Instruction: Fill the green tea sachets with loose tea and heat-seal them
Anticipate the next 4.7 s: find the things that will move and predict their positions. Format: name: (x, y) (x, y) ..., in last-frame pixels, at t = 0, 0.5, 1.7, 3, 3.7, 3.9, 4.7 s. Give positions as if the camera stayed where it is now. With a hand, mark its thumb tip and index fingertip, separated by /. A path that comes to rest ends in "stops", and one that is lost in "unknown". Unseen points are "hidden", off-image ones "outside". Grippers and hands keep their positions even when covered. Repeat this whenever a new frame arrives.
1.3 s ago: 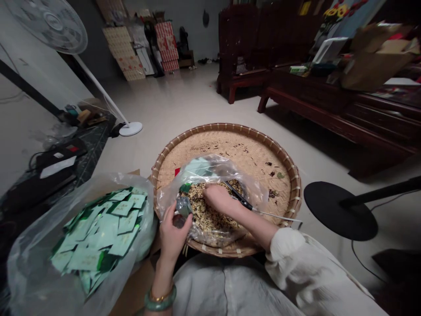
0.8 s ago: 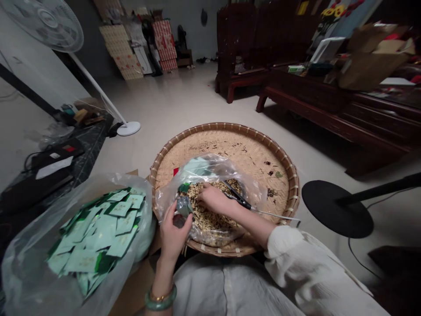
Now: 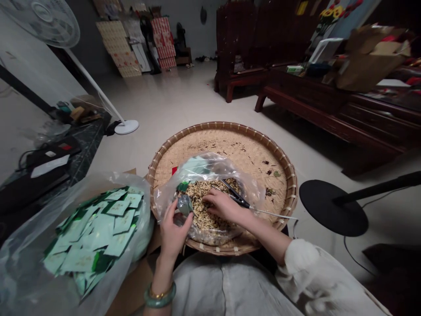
green tea sachet: (184, 206) (185, 207) (184, 209) (197, 207) (201, 205) (202, 207) (187, 207)
left hand: (190, 212)/(180, 200) (191, 212)/(182, 200) (190, 213)/(180, 200) (199, 212)/(193, 196) (205, 210)/(200, 194) (206, 210)/(201, 194) (193, 210)/(184, 196)
right hand: (209, 211)/(202, 201) (234, 220)/(225, 208) (216, 208)/(206, 193) (216, 199)/(211, 196) (209, 203)/(199, 200) (205, 197)/(194, 196) (223, 219)/(220, 208)

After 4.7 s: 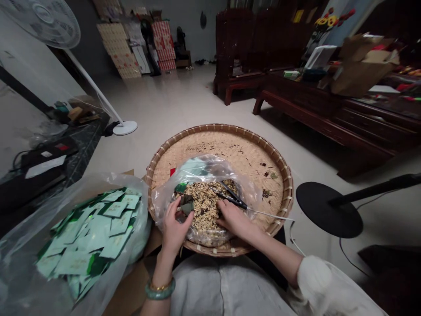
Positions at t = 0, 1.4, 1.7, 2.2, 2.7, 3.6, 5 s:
green tea sachet: (185, 208) (187, 209) (186, 209) (194, 209) (194, 211) (195, 211) (183, 214)
left hand: (191, 211)/(183, 197) (192, 212)/(184, 198) (191, 212)/(183, 198) (196, 213)/(192, 196) (199, 213)/(193, 197) (197, 213)/(194, 199) (188, 213)/(181, 199)
right hand: (221, 221)/(218, 209) (207, 215)/(202, 212) (205, 214)/(201, 216) (204, 201)/(199, 201) (203, 204)/(196, 207) (200, 212)/(199, 213) (213, 210)/(203, 199)

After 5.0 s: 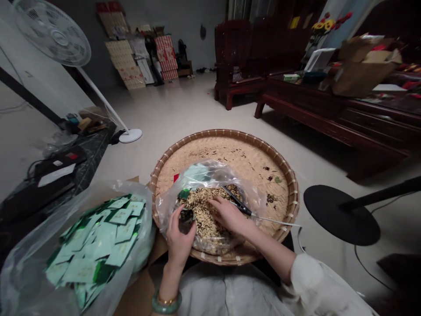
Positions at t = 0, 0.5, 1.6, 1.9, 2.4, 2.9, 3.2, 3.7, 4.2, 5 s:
green tea sachet: (186, 220) (189, 221) (194, 219) (200, 214) (204, 218) (201, 225) (205, 225) (204, 218) (200, 217) (199, 220)
black handheld heat sealer: (237, 203) (237, 203) (237, 203) (237, 203) (237, 203) (237, 203) (237, 203) (237, 203) (233, 200) (223, 199)
left hand: (191, 219)/(184, 205) (193, 220)/(187, 206) (197, 221)/(190, 205) (201, 220)/(192, 202) (206, 222)/(206, 214) (206, 226)/(207, 217) (204, 217)/(205, 222) (211, 219)/(207, 213) (206, 216)/(204, 211) (205, 219)/(204, 214)
right hand: (216, 216)/(206, 204) (209, 226)/(206, 227) (207, 222)/(202, 213) (208, 210)/(203, 209) (209, 209)/(205, 206) (212, 224)/(203, 219) (206, 216)/(209, 220) (210, 202)/(210, 206) (227, 206)/(225, 190) (221, 205)/(219, 202)

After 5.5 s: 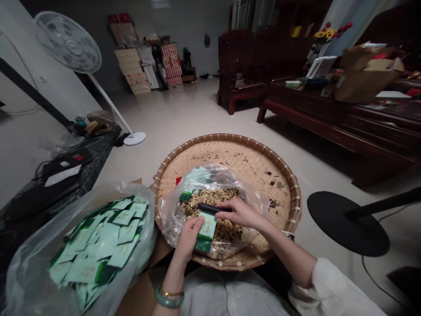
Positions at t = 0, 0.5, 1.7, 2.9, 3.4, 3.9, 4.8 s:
green tea sachet: hidden hidden hidden (190, 188) (197, 203) (207, 221) (201, 221)
black handheld heat sealer: (216, 211) (220, 208) (232, 205) (238, 203) stops
left hand: (206, 218)/(210, 224) (207, 217)/(209, 229) (209, 218)/(211, 225) (176, 216)/(173, 209) unknown
right hand: (215, 216)/(213, 216) (219, 212)/(217, 211) (223, 199)/(224, 197) (193, 194)/(188, 192) unknown

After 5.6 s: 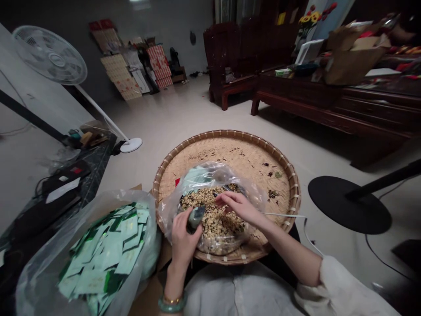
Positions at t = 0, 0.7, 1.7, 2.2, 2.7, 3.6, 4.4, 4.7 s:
green tea sachet: (195, 219) (174, 222) (184, 221) (187, 221) (187, 221) (198, 218) (203, 218) (202, 217)
left hand: (198, 222)/(194, 208) (181, 221)/(172, 213) (191, 222)/(181, 210) (194, 224)/(184, 210) (194, 223)/(185, 210) (201, 221)/(196, 206) stops
right hand: (219, 202)/(213, 205) (184, 213)/(180, 207) (220, 221)/(206, 210) (216, 225)/(201, 202) (218, 230)/(203, 209) (217, 213)/(212, 205) (212, 212)/(200, 207) (211, 204)/(201, 203)

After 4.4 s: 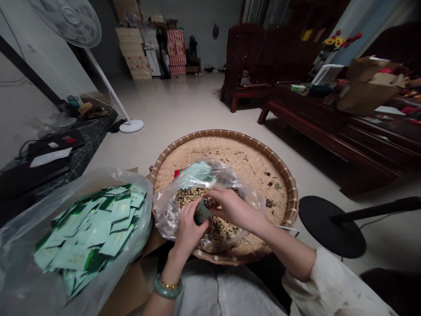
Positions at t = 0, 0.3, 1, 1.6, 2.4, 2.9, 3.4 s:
green tea sachet: (201, 212) (201, 212) (200, 213) (199, 212) (208, 219) (208, 217) (200, 212)
left hand: (203, 216)/(202, 199) (201, 216)/(200, 199) (200, 213)/(198, 198) (201, 213)/(199, 197) (207, 213)/(205, 211) (217, 223)/(213, 217) (210, 216)/(204, 211)
right hand: (213, 208)/(202, 201) (214, 201)/(206, 197) (209, 205)/(204, 204) (209, 214)/(205, 213) (208, 210)/(211, 210) (210, 205)/(215, 213) (229, 201)/(228, 187)

